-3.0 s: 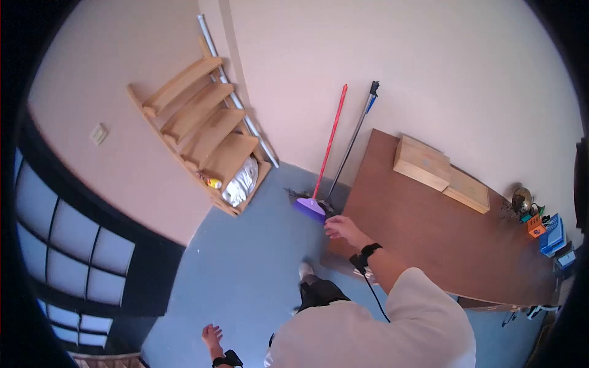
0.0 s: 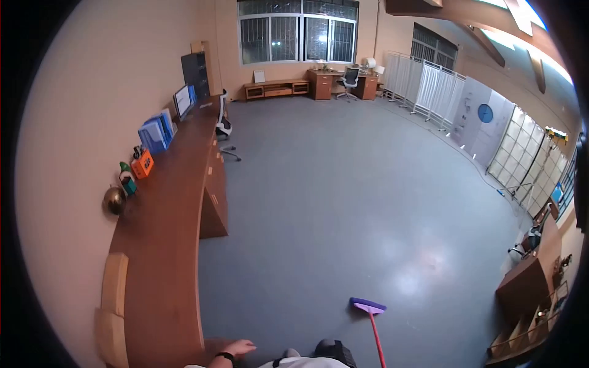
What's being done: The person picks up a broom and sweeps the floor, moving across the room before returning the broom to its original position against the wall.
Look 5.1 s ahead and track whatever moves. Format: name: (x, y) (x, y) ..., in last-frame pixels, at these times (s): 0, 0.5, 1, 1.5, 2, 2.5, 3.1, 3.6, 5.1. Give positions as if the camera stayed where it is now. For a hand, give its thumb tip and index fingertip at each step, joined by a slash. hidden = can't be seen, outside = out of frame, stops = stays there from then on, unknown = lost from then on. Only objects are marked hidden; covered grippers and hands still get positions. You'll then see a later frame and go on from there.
purple broom with red handle: hidden hidden (323, 180) (321, 160) (309, 128) (298, 116) (283, 109) (265, 99) (239, 87)

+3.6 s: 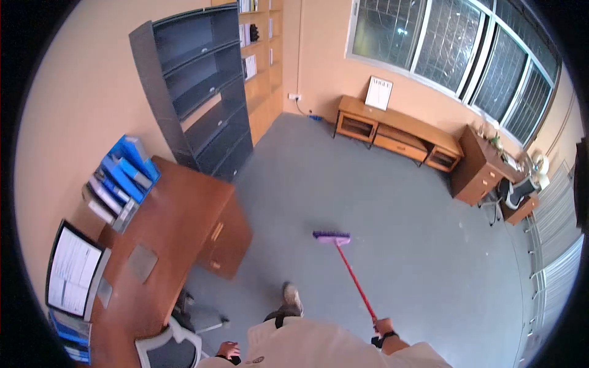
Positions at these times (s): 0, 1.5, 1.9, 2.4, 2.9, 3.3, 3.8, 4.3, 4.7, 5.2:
purple broom with red handle: (352, 275) (319, 129) (312, 106) (307, 104) (327, 121) (310, 95) (326, 116) (325, 138) (304, 110) (308, 130)
left hand: (235, 359)/(237, 354) (263, 149)/(264, 153) (271, 139)/(272, 141) (282, 132)/(281, 137) (270, 113)/(270, 115) (271, 128)/(268, 132) (269, 124)/(268, 127) (253, 133)/(253, 136) (250, 144)/(251, 146) (268, 163)/(267, 169)
right hand: (373, 322)/(375, 327) (348, 138)/(351, 141) (328, 115)/(330, 119) (320, 113)/(322, 115) (351, 122)/(354, 126) (326, 103)/(327, 105) (338, 127)/(339, 130) (347, 141)/(351, 145) (314, 123)/(316, 125) (332, 141)/(335, 143)

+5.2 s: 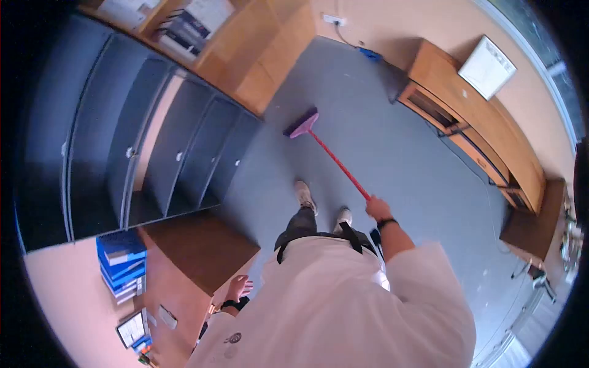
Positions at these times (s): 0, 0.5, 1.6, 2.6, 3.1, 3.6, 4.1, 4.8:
purple broom with red handle: (333, 158) (402, 237) (386, 282) (415, 193) (428, 259) (444, 166) (418, 259) (397, 279)
left hand: (245, 276)/(247, 277) (276, 212)/(278, 208) (263, 251)/(266, 250) (300, 264)/(300, 262) (323, 249)/(323, 248) (305, 264)/(302, 262) (298, 265)/(298, 262) (256, 288)/(258, 284)
right hand: (369, 204)/(373, 203) (419, 296)/(420, 302) (378, 333)/(379, 337) (422, 244)/(422, 243) (424, 316)/(422, 322) (445, 203)/(443, 201) (402, 307)/(400, 312) (387, 318)/(382, 324)

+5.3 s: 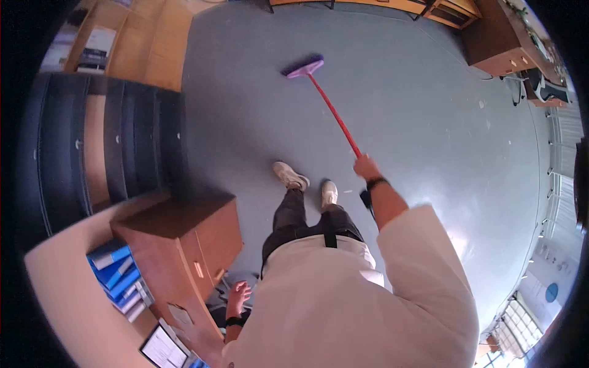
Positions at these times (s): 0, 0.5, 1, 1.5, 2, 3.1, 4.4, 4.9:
purple broom with red handle: (330, 108) (375, 208) (287, 137) (266, 189) (294, 204) (259, 209) (340, 256) (424, 269)
left hand: (244, 284)/(243, 281) (242, 251)/(240, 245) (244, 307)/(246, 305) (249, 310)/(252, 309) (230, 289)/(232, 287) (244, 304)/(247, 303) (304, 332)/(304, 329) (310, 312)/(310, 308)
right hand: (357, 165)/(358, 165) (401, 277)/(406, 281) (308, 176)/(314, 176) (326, 222)/(329, 218) (356, 246)/(371, 248) (320, 225)/(328, 219) (393, 268)/(395, 262) (449, 306)/(452, 309)

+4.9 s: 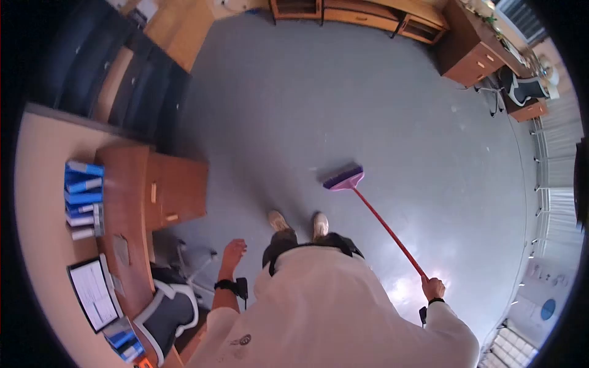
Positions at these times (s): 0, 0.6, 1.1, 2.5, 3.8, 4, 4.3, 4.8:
purple broom with red handle: (385, 225) (316, 156) (356, 181) (373, 150) (370, 96) (378, 90) (359, 35) (356, 29)
left hand: (242, 245)/(244, 243) (209, 236)/(212, 236) (226, 192)/(227, 194) (256, 79)/(256, 83) (278, 25)/(276, 30) (300, 10)/(300, 13) (270, 26)/(269, 30) (249, 42)/(249, 47)
right hand: (423, 276)/(429, 283) (349, 197)/(352, 198) (367, 295)/(370, 305) (377, 214)/(378, 232) (389, 130)/(390, 143) (399, 124)/(400, 138) (370, 64)/(370, 70) (360, 53)/(361, 58)

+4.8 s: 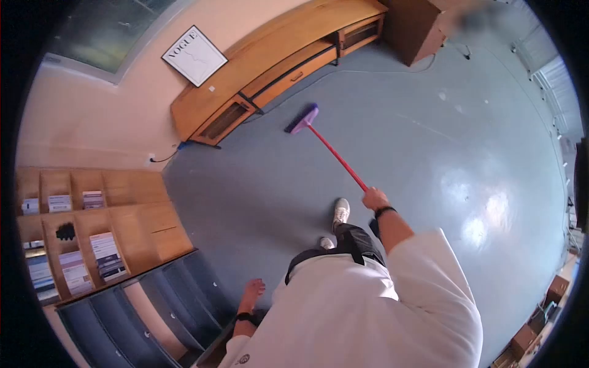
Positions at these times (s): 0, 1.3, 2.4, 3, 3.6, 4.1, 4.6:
purple broom with red handle: (332, 153) (399, 272) (414, 320) (422, 335) (446, 353) (414, 352) outside
left hand: (259, 281)/(261, 280) (310, 319)/(309, 317) (328, 359)/(327, 358) outside outside outside outside
right hand: (367, 199)/(369, 199) (416, 295)/(416, 295) (427, 348)/(428, 348) (434, 352)/(434, 350) outside (423, 357)/(423, 353) outside

